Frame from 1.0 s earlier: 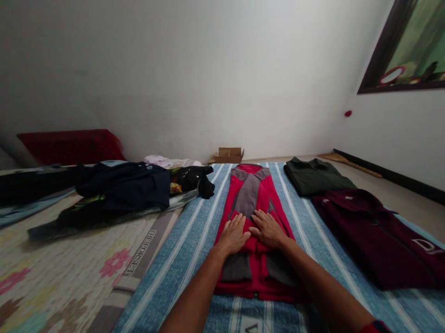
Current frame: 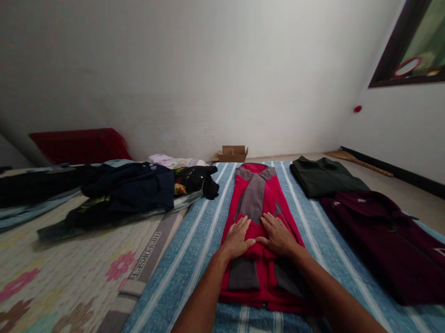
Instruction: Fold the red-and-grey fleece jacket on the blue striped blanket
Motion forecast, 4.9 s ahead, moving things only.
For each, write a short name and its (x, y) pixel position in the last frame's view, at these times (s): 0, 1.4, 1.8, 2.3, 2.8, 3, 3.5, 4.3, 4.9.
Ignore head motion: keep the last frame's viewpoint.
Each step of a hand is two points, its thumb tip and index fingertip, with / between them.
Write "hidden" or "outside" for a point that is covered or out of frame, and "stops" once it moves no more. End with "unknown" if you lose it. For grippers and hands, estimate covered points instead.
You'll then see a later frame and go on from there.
left hand: (254, 241)/(250, 220) (249, 241)/(244, 225) (247, 239)/(243, 224) (263, 223)/(257, 215) (266, 229)/(260, 217) stops

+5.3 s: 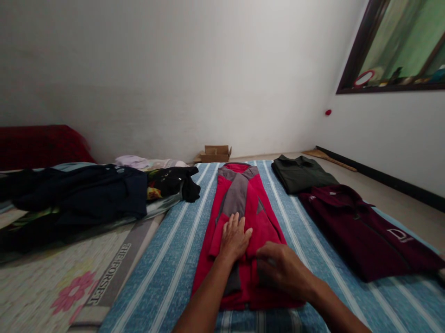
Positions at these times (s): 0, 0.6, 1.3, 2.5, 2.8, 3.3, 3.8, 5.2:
right hand: (264, 268)/(260, 273) (256, 261)/(251, 261) (256, 265)/(248, 261) (257, 265)/(249, 259) (256, 264)/(248, 258) (256, 264)/(248, 258) (256, 264)/(249, 260) (252, 261)/(247, 257)

